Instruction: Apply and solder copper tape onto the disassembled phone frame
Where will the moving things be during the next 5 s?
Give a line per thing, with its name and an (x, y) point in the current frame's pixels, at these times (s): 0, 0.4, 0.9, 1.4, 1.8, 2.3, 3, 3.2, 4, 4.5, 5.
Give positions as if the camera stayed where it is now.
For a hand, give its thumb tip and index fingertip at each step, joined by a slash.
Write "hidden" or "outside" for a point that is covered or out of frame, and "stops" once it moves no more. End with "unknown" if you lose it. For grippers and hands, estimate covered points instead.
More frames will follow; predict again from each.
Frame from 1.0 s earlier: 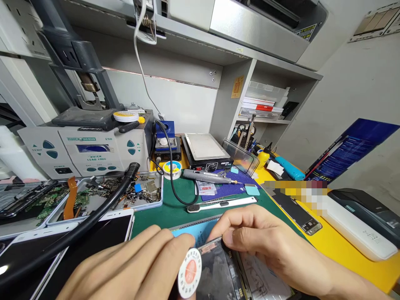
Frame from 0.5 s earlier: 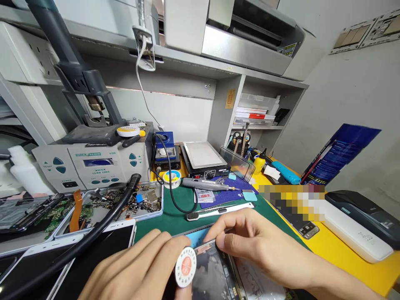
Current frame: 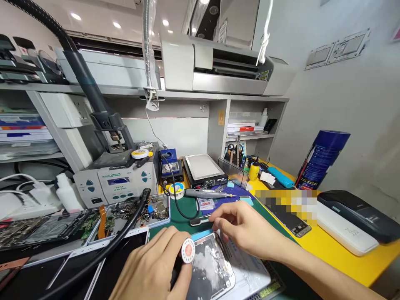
small round spool of copper tape with white and red label: (188, 250) (188, 249) (188, 252) (189, 250) (189, 241) (183, 236) (146, 203) (131, 197) (120, 194) (123, 196) (124, 198)
soldering iron with black cord: (166, 157) (166, 157) (166, 157) (166, 157) (166, 157) (166, 157) (166, 157) (166, 157) (166, 157) (166, 157) (173, 151)
left hand: (184, 251)/(187, 258) (186, 250)/(188, 256) (189, 253)/(190, 257) (191, 254)/(195, 247) (194, 258)/(195, 245) (193, 245)/(196, 236) (147, 206)/(148, 202) (132, 199)/(134, 194) (115, 194)/(119, 189) (119, 195)/(123, 192) (125, 199)/(132, 194)
right hand: (217, 221)/(213, 229) (215, 220)/(212, 225) (213, 219)/(213, 225) (209, 248)/(201, 229) (208, 241)/(207, 249) (207, 243)/(210, 251) (214, 189)/(212, 195) (186, 186)/(185, 188) (189, 167)/(192, 164) (145, 169)/(152, 167) (163, 146)/(167, 145)

